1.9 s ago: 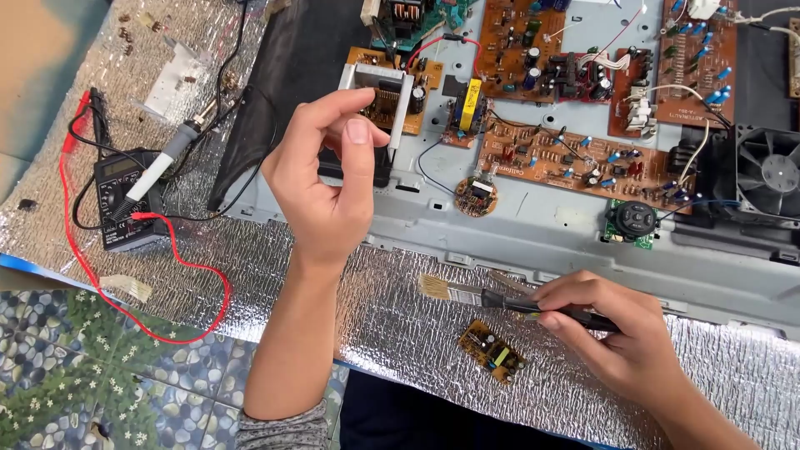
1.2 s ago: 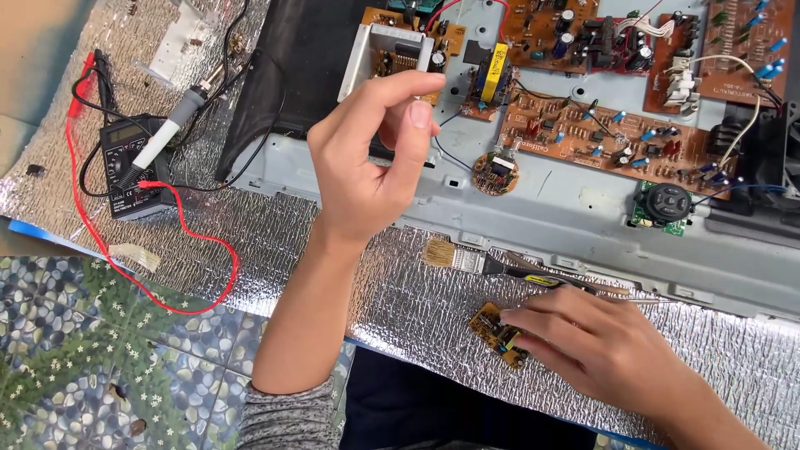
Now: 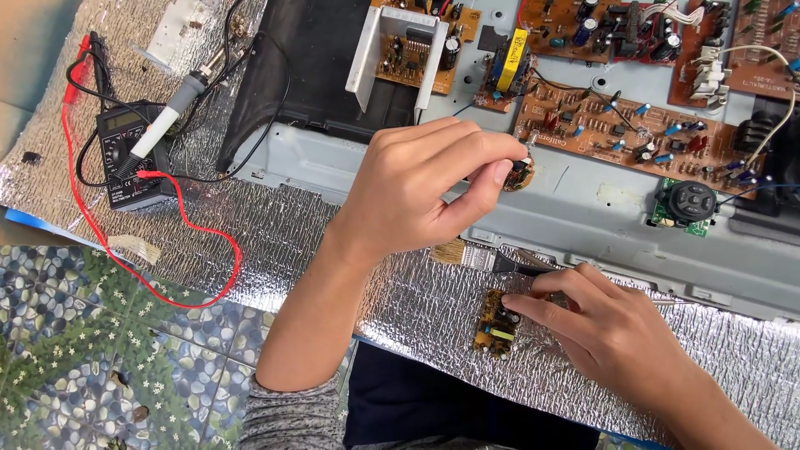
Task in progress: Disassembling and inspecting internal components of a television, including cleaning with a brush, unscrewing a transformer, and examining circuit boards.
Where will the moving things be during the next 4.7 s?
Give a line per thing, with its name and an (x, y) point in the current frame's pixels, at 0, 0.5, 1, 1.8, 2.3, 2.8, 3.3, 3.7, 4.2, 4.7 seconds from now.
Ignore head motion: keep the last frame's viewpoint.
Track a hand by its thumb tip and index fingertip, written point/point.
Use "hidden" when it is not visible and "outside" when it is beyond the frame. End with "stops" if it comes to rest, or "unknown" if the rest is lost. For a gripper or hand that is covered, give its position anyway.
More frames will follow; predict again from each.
small yellow circuit board with transformer: (498, 324) (497, 325) (508, 318) (517, 307) stops
left hand: (501, 159)/(519, 158) (525, 237)/(513, 232) (507, 360)/(489, 300) (508, 330)/(513, 303) (511, 338)/(516, 307) (512, 338)/(519, 312) (508, 333)/(515, 309) (508, 333)/(514, 309) (509, 340)/(513, 309) (511, 342)/(513, 310)
right hand: (552, 319)/(508, 296) (540, 319)/(518, 297) (541, 323)/(536, 313) (546, 321)/(540, 309) (569, 327)/(557, 312) (553, 327)/(542, 313) (529, 327)/(535, 311) (528, 326)/(536, 308) (540, 329)/(538, 312) (544, 332)/(539, 316)

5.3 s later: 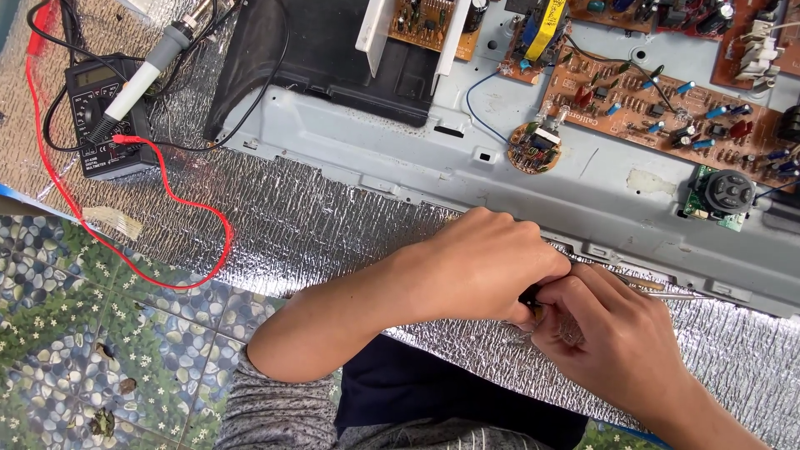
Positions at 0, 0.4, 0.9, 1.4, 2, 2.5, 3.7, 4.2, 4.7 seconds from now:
small yellow circuit board with transformer: (530, 297) (530, 300) (532, 301) (530, 298) (531, 295) (554, 295) (572, 291) stops
clear screwdriver with brass cap: (664, 295) (664, 295) (664, 295) (664, 295) (622, 302) (726, 326) (681, 330) (689, 347) (690, 348)
left hand: (515, 320)/(522, 294) (516, 329)/(519, 296) (516, 325)/(520, 297) (517, 329)/(524, 297) (514, 321)/(521, 283) (538, 309)/(537, 274) (542, 286)/(536, 281) (541, 281)/(534, 282) (542, 279)/(537, 281)
right hand: (546, 314)/(552, 303) (553, 317)/(548, 302) (555, 317)/(549, 305) (553, 316)/(548, 302) (602, 316)/(611, 297) (739, 334)/(775, 301) (660, 338)/(733, 347) (647, 337)/(709, 342) (645, 339)/(711, 341)

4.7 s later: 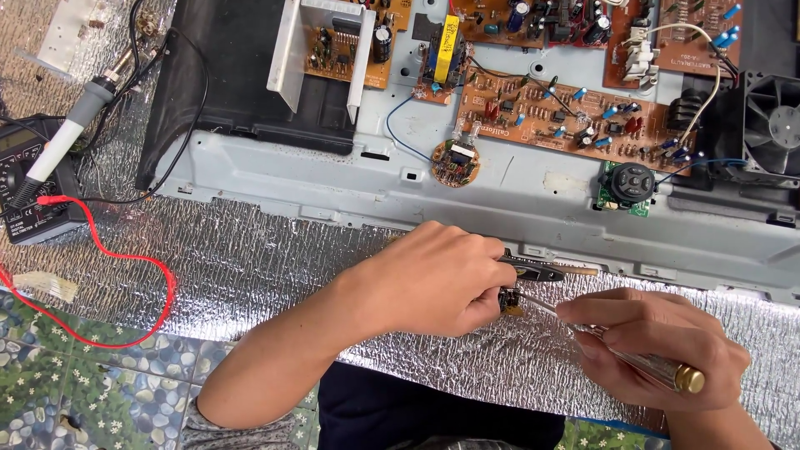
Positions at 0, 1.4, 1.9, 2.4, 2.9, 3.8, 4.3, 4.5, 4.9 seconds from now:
small yellow circuit board with transformer: (508, 300) (488, 319) (488, 319) (487, 318) (490, 319) stops
clear screwdriver with brass cap: (612, 341) (590, 341) (604, 349) (598, 337) (600, 337) (585, 332) (590, 340) (588, 336) (579, 341)
left hand: (479, 292)/(474, 295) (461, 335)/(471, 298) (462, 336)/(474, 299) (458, 333)/(470, 298) (460, 333)/(471, 303) (465, 306)/(481, 299) (465, 310)/(476, 299) (464, 308)/(477, 299) (460, 314)/(479, 296)
right hand: (578, 337)/(626, 333) (556, 351)/(593, 334) (583, 344)/(610, 343) (570, 342)/(607, 334) (578, 337)/(610, 332) (561, 334)/(590, 325) (573, 339)/(605, 331) (570, 341)/(602, 327) (557, 348)/(587, 331)

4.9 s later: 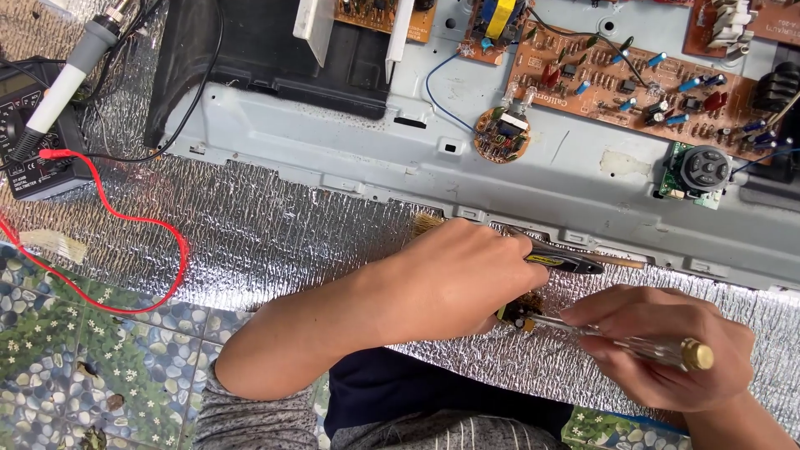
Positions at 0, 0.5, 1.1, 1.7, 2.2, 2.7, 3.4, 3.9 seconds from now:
clear screwdriver with brass cap: (614, 339) (599, 347) (594, 376) (567, 397) (595, 385) (574, 397) (608, 385) (581, 394)
left hand: (481, 300)/(503, 283) (481, 303)/(507, 282) (480, 319)/(497, 285) (489, 328)/(501, 283) (482, 312)/(498, 281) (484, 307)/(501, 281) stops
right hand: (585, 342)/(623, 329) (572, 359)/(600, 337) (555, 399)/(604, 372) (538, 428)/(572, 402) (573, 431)/(576, 381) (546, 429)/(573, 394) (568, 407)/(600, 394) (552, 418)/(584, 378)

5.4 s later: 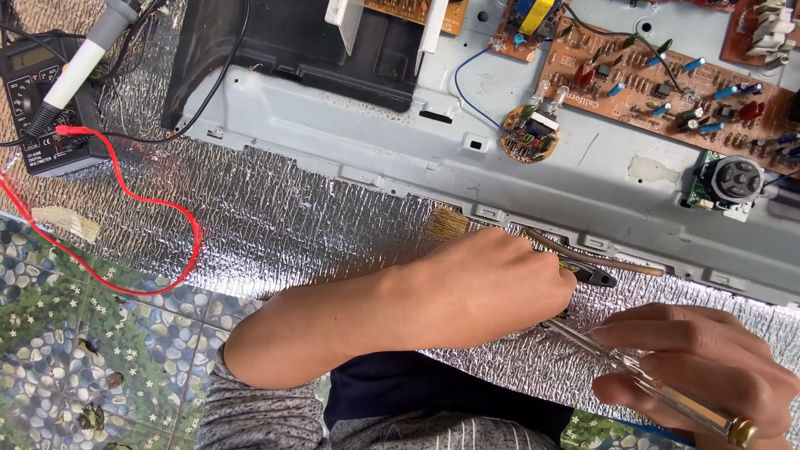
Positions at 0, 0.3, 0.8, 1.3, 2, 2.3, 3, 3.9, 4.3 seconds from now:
small yellow circuit board with transformer: (555, 318) (557, 310) (551, 312) (547, 313) (543, 303) (553, 299) (549, 289) stops
clear screwdriver with brass cap: (645, 379) (638, 381) (640, 383) (637, 386) (632, 373) (636, 372) (608, 365) (603, 361) (601, 363)
left hand: (518, 289)/(528, 288) (508, 301)/(505, 301) (508, 301)/(511, 301) (508, 294)/(507, 296) (495, 303)/(519, 304) (493, 301)/(495, 304) (506, 285)/(517, 294) (503, 287)/(518, 294) (499, 289)/(515, 296)
right hand: (595, 391)/(652, 366) (592, 400)/(649, 367) (597, 399)/(645, 389) (594, 399)/(645, 374) (585, 387)/(640, 363) (587, 384)/(632, 359) (575, 390)/(621, 365) (575, 388)/(617, 366) (570, 391)/(613, 368)

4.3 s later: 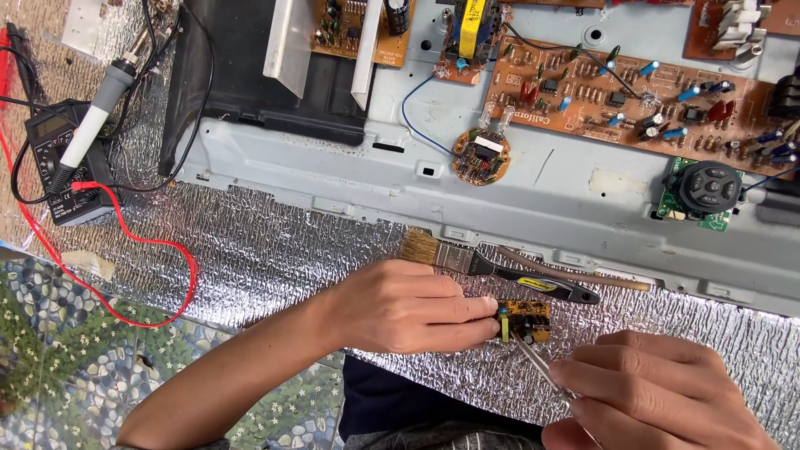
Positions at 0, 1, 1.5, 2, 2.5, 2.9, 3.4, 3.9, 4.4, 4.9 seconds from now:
small yellow circuit board with transformer: (520, 321) (521, 322) (516, 330) (508, 344) (519, 370) (514, 366) (510, 369) (505, 354) (502, 344) (500, 384)
clear screwdriver with brass cap: (572, 404) (574, 403) (607, 423) (640, 390) (600, 374) (591, 374) (599, 386) (696, 411) (555, 359) (571, 398)
left hand: (475, 322)/(490, 330) (476, 320)/(488, 329) (480, 341)/(489, 331) (472, 347)/(493, 299) (465, 372)/(505, 345) (490, 370)/(501, 345) (481, 372)/(495, 334) (503, 394)/(484, 329) (484, 366)/(481, 354) (484, 410)/(478, 385)
right hand: (544, 431)/(580, 410) (543, 433)/(581, 407) outside/(609, 432) (593, 390)/(627, 379) (553, 382)/(572, 368) (547, 381)/(570, 367) (552, 387)/(568, 370) (657, 377)/(663, 395) (527, 367)/(523, 329) (517, 395)/(519, 367)

